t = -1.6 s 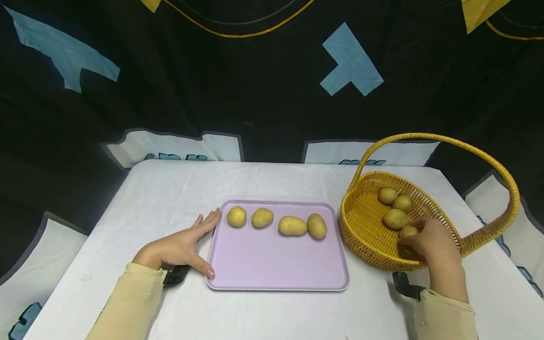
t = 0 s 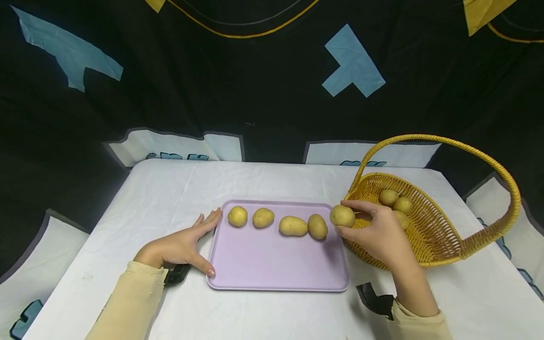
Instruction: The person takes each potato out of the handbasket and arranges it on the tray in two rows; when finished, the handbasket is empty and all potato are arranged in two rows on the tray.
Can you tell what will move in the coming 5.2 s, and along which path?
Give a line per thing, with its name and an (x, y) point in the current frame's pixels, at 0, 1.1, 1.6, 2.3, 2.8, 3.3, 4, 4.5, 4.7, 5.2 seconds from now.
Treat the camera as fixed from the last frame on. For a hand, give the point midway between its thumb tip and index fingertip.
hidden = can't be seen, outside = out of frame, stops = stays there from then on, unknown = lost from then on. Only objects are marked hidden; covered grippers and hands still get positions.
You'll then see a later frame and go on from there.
yellow potato: (343, 217) (241, 248) (233, 254) (237, 253) stops
right hand: (332, 216) (231, 248) (223, 254) (225, 255) (231, 248) (253, 231) (304, 212) (312, 213) (324, 216) (369, 216)

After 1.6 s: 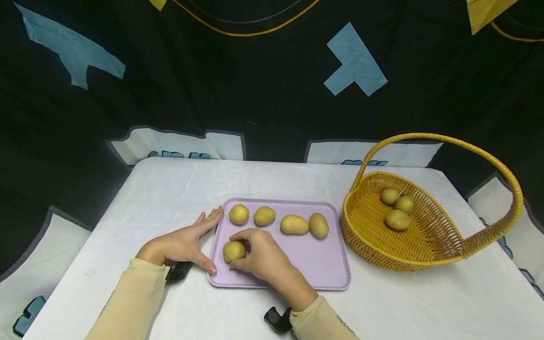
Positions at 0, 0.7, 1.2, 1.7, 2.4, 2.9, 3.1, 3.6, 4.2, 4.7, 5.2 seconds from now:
right hand: (224, 252) (226, 253) (233, 247) (255, 229) (306, 211) (314, 212) (326, 215) (370, 215) (382, 222) stops

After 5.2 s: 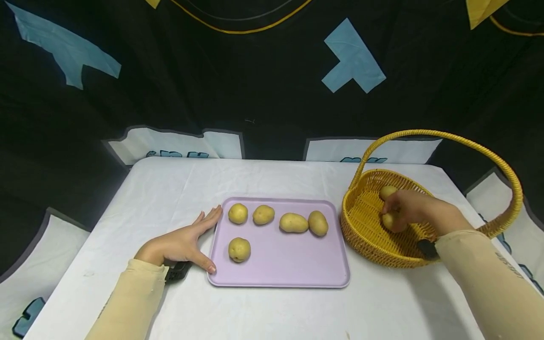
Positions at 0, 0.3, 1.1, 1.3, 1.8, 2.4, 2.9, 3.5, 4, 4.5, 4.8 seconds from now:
yellow potato: (391, 220) (392, 219) (382, 201) (366, 205) (327, 222) (275, 249) (267, 247) stops
right hand: (380, 222) (382, 221) (365, 205) (353, 207) (314, 224) (265, 246) (263, 246) (269, 243) (274, 241) (312, 222) (341, 211)

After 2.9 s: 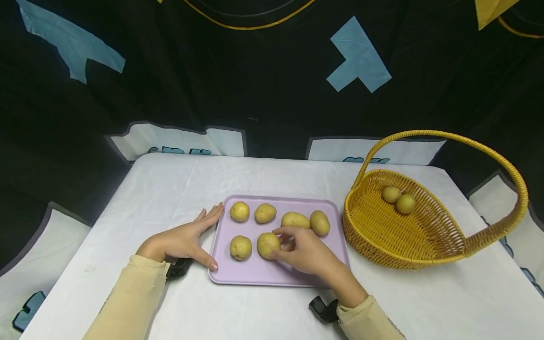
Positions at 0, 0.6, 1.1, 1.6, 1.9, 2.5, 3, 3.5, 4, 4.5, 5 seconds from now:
yellow potato: (405, 203) (405, 203) (405, 203) (405, 203) (405, 203) (405, 203) (404, 204) (404, 205) (407, 195) (395, 195) (367, 204)
right hand: (265, 244) (271, 241) (276, 239) (315, 222) (343, 210) (382, 200) (390, 206) (389, 205) (391, 194) (380, 195) (355, 204)

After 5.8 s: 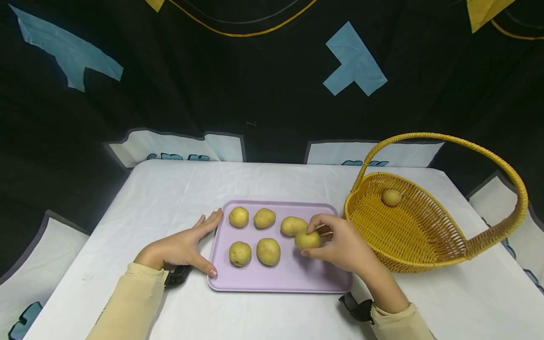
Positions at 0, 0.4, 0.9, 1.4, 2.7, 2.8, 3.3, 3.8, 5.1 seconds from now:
yellow potato: (308, 241) (301, 248) (298, 253) (299, 253) (299, 258) stops
right hand: (299, 244) (293, 250) (292, 258) (294, 260) (301, 255) (302, 254) (300, 255) (300, 255) (342, 227)

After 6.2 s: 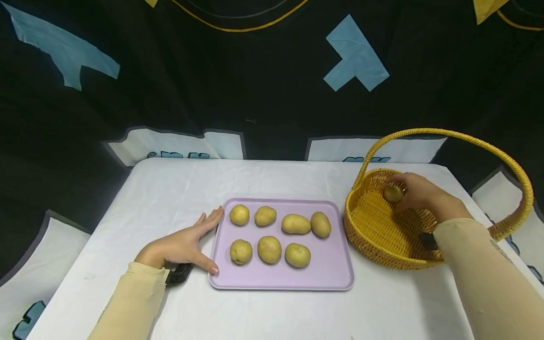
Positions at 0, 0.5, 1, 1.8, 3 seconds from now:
yellow potato: (393, 194) (385, 202) (388, 201) (364, 214) (323, 255)
right hand: (380, 196) (373, 202) (375, 201) (351, 213) (312, 257)

